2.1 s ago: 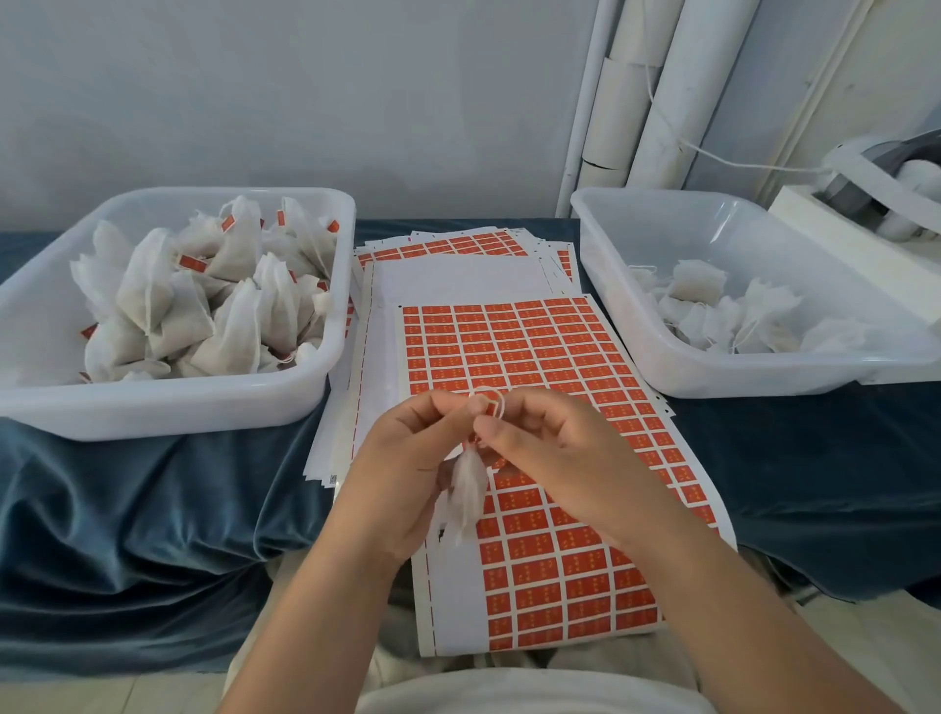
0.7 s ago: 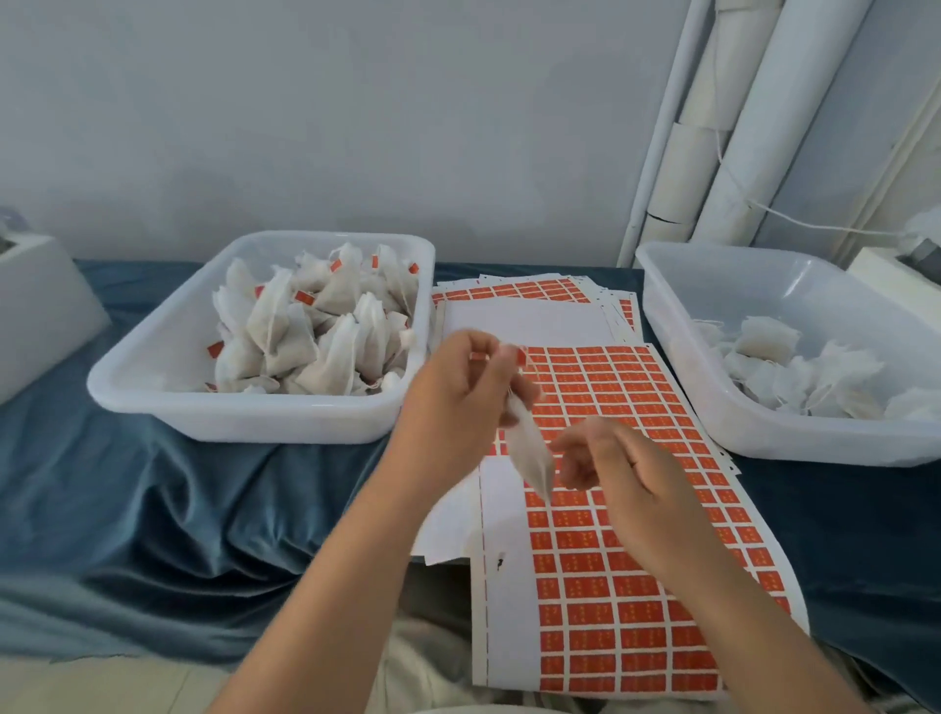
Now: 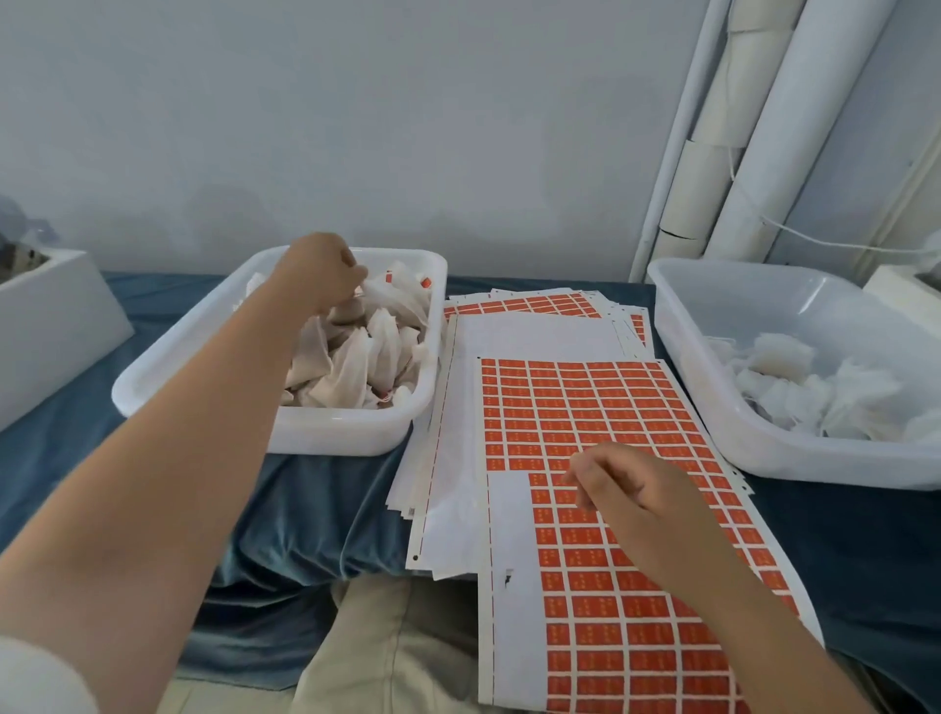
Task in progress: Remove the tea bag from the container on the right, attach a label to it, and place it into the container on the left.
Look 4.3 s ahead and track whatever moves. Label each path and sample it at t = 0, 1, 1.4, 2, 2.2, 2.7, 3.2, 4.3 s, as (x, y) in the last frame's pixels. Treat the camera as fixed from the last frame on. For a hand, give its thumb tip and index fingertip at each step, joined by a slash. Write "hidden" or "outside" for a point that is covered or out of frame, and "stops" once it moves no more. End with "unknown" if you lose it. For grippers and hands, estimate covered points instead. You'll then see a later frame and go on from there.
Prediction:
white tea bag: (344, 305) (325, 286) stops
white tea bag: hidden hidden hidden (721, 374) (620, 455) (572, 465) (555, 476) (642, 527)
left hand: (350, 273)/(344, 293) (601, 393)/(593, 408) (578, 428)/(580, 463) (608, 468)/(605, 466) (670, 509)/(633, 416) (570, 430)/(599, 429) (555, 434)/(557, 431) (524, 412)/(543, 423)
right hand: (582, 456)/(563, 476) (774, 387)/(771, 371) (735, 365)/(738, 381) (757, 338)/(737, 359) (637, 419)/(629, 415) (628, 426)/(611, 402) (612, 439)/(601, 464) (692, 394)/(690, 417)

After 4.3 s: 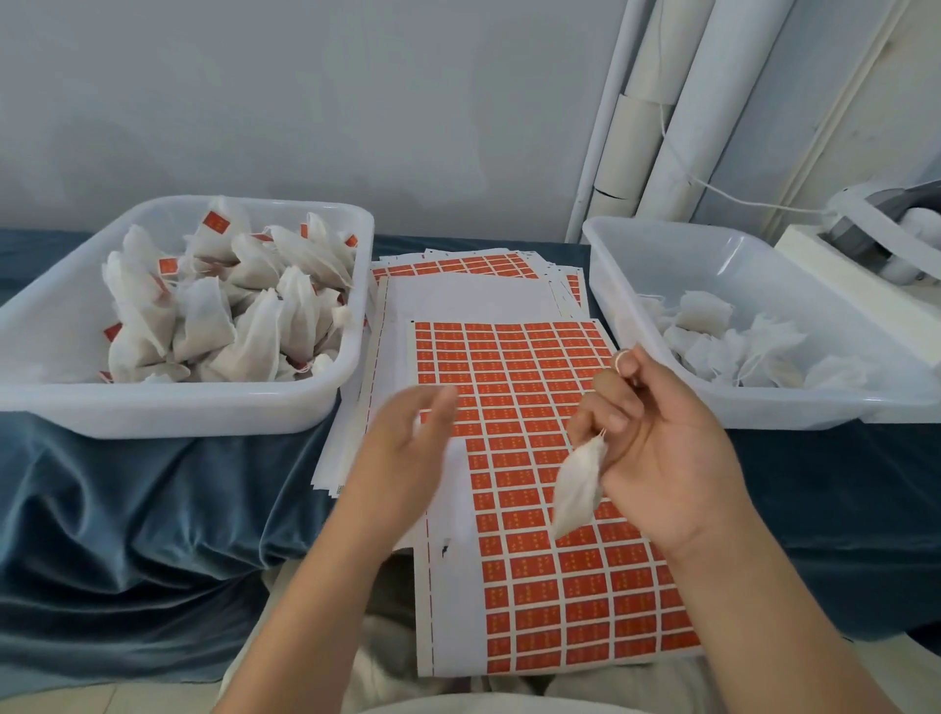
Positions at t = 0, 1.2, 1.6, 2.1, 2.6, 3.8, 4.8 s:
white tea bag: (578, 487) hidden hidden (596, 504) (547, 525) (511, 526) (486, 550)
sheet of red labels: (538, 464) (568, 485) (578, 490) (551, 472) (552, 483) stops
small red label: hidden hidden hidden (559, 386) (492, 384) (526, 455) (511, 448)
left hand: (456, 376)/(478, 387) (479, 455)/(456, 487) (494, 460)/(467, 496) (457, 454)/(416, 374) (484, 397)/(499, 415) (518, 436)/(555, 449) (511, 426)/(537, 432)
right hand: (627, 349)/(625, 373) (494, 446)/(489, 429) (504, 446)/(506, 446) (581, 364)/(579, 358) (539, 396)/(518, 377) (520, 415)/(535, 365) (532, 397)/(535, 373)

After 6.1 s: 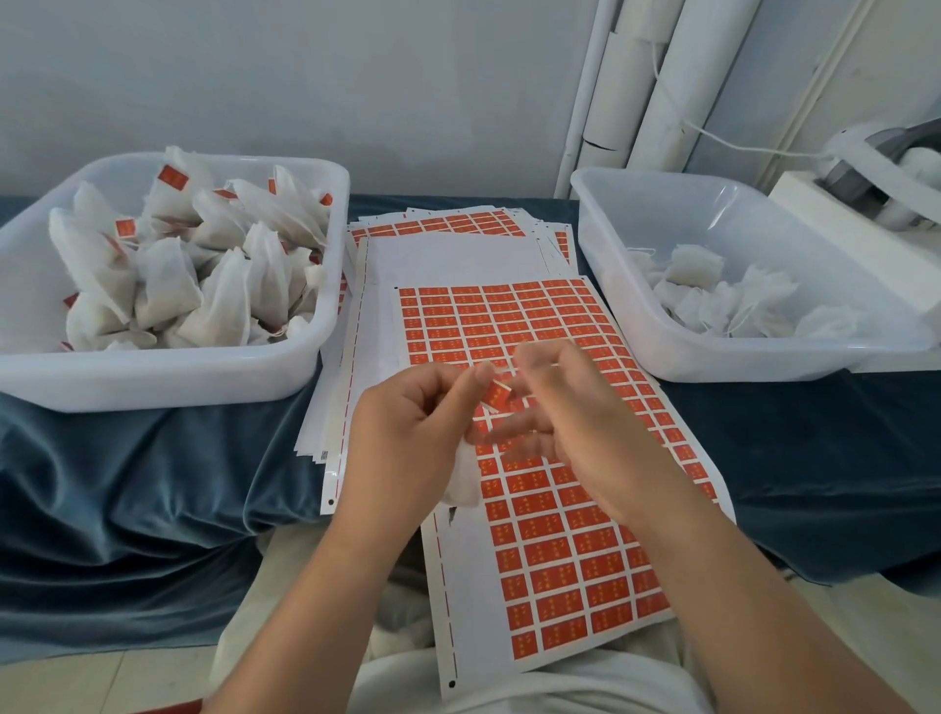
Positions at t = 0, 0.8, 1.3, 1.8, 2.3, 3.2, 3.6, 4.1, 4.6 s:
white tea bag: (462, 476) (475, 464) (455, 417) (241, 97) hidden hidden hidden hidden hidden
white tea bag: hidden hidden hidden hidden hidden hidden (648, 204) (493, 396) (479, 399)
small red label: (498, 393) (498, 381) (453, 337) outside hidden hidden hidden hidden hidden
left hand: (482, 363)/(494, 398) (481, 363)/(503, 369) (438, 318)/(454, 331) outside (290, 141)/(308, 182) (506, 384)/(516, 409) (510, 387)/(518, 414) (508, 380)/(508, 365) (481, 376)/(485, 379)
right hand: (509, 349)/(496, 350) (494, 383)/(486, 414) (515, 356)/(474, 392) (528, 348)/(491, 394) (586, 315)/(564, 330) (637, 269)/(627, 257) (665, 178)/(656, 168) (506, 379)/(506, 337) (522, 363)/(529, 374)

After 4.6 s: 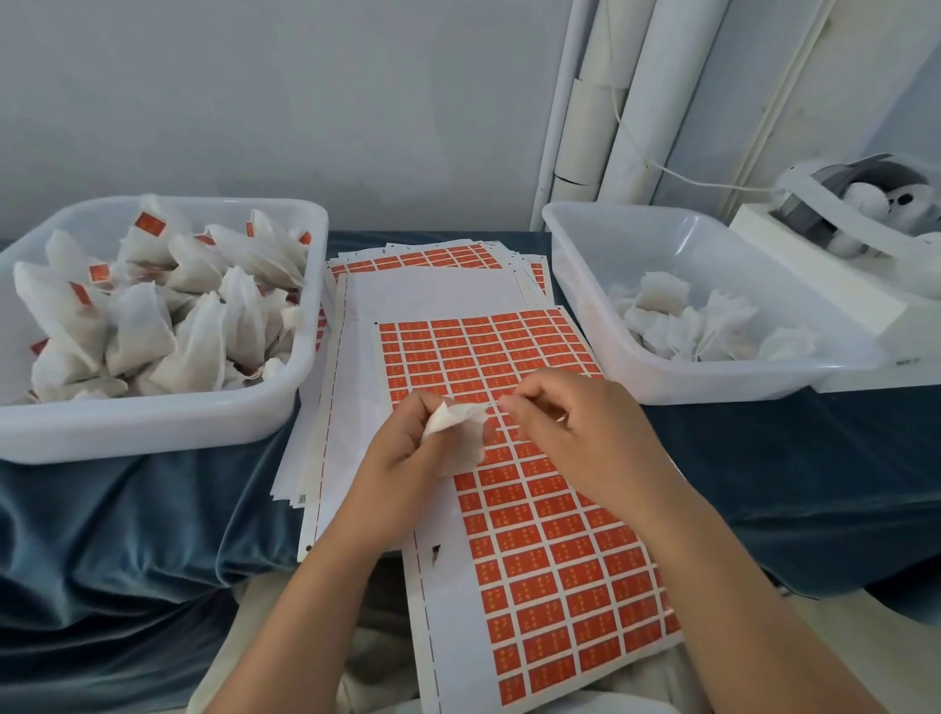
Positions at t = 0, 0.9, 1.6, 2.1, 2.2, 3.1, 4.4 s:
white tea bag: (457, 436) (456, 476) (544, 492) (545, 490) (545, 490) (546, 487) (505, 509)
sheet of red labels: (526, 471) (526, 471) (523, 468) (539, 467) (539, 466) (520, 456) (505, 482)
small red label: hidden hidden hidden hidden hidden (512, 374) (460, 422)
left hand: (458, 412)/(463, 414) (463, 407)/(483, 422) (427, 425)/(413, 402) (456, 431)/(451, 424) (455, 443)/(453, 433) (420, 433)/(423, 445) (460, 410)/(453, 425)
right hand: (497, 400)/(506, 409) (530, 361)/(515, 388) (525, 378)/(504, 395) (444, 424)/(441, 387) (444, 435)/(444, 389) (525, 357)/(519, 356) (485, 415)/(475, 372)

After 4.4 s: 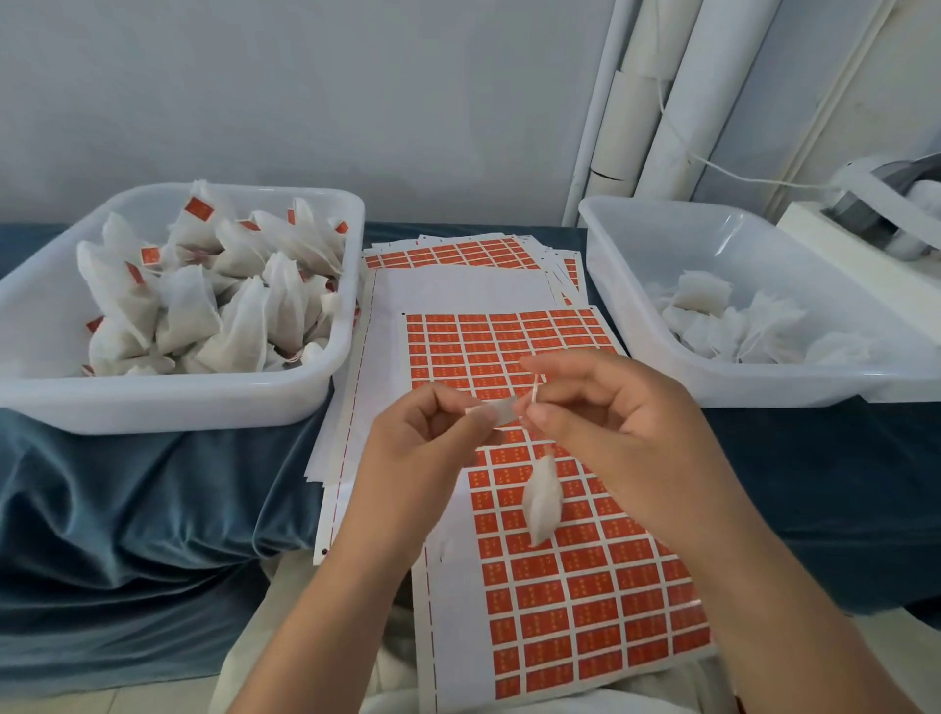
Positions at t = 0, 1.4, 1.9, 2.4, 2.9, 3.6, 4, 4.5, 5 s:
white tea bag: (543, 501) (474, 521) (477, 544) (465, 540) (460, 541) (459, 516) (463, 519) (426, 435) (241, 208)
small red label: (496, 412) (507, 430) (507, 443) (511, 454) (507, 455) (505, 417) (506, 417) (427, 318) (245, 179)
left hand: (496, 401)/(489, 415) (483, 406)/(514, 416) (508, 435)/(541, 454) (515, 429)/(508, 480) (508, 412)/(510, 461) (495, 404)/(508, 411) (489, 401)/(511, 414) (418, 311)/(428, 335) (217, 140)/(226, 175)
right hand: (524, 405)/(517, 361) (529, 396)/(514, 370) (526, 399)/(507, 374) (521, 400)/(507, 374) (519, 387)/(513, 348) (500, 411)/(502, 451) (512, 407)/(509, 443) (545, 379)/(477, 397) (495, 422)/(472, 444)

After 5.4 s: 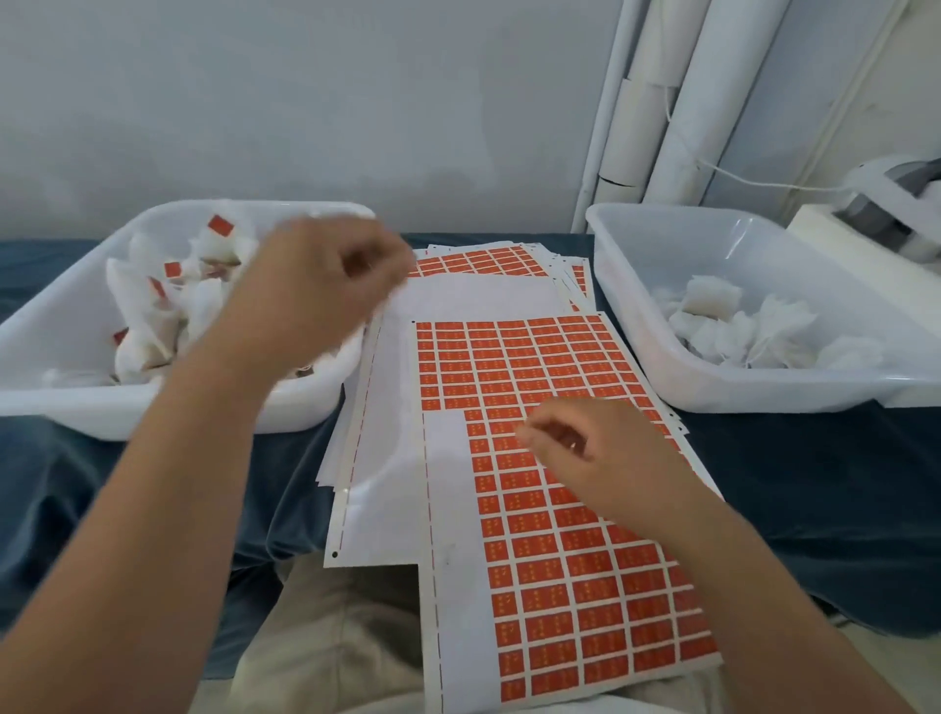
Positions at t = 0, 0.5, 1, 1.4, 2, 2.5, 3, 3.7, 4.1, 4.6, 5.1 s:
white tea bag: hidden hidden hidden (731, 330) (595, 381) (510, 395) (504, 435) (497, 479) (514, 487) (539, 493) (586, 495)
sheet of red labels: (547, 471) (551, 460) (521, 433) (523, 410) (520, 404) (520, 404) (520, 404) (520, 404) (520, 404) (520, 404) (522, 393)
left hand: (404, 251)/(411, 272) (548, 511)/(548, 439) (526, 471)/(513, 427) (536, 465)/(509, 419) (527, 399)/(537, 405) (523, 395)/(537, 374) (484, 378)/(515, 378) (501, 396)/(514, 453) (526, 410)/(537, 464) (409, 448)/(380, 484) (415, 390)/(417, 410)
right hand: (515, 430)/(517, 435) (746, 331)/(729, 339) (696, 347)/(713, 339) (738, 305)/(749, 331) (632, 335)/(621, 342) (519, 410)/(490, 403) (530, 393)/(525, 412) (569, 380)/(601, 424) (566, 365)/(539, 376) (544, 391)/(522, 396) (564, 367)/(554, 391)

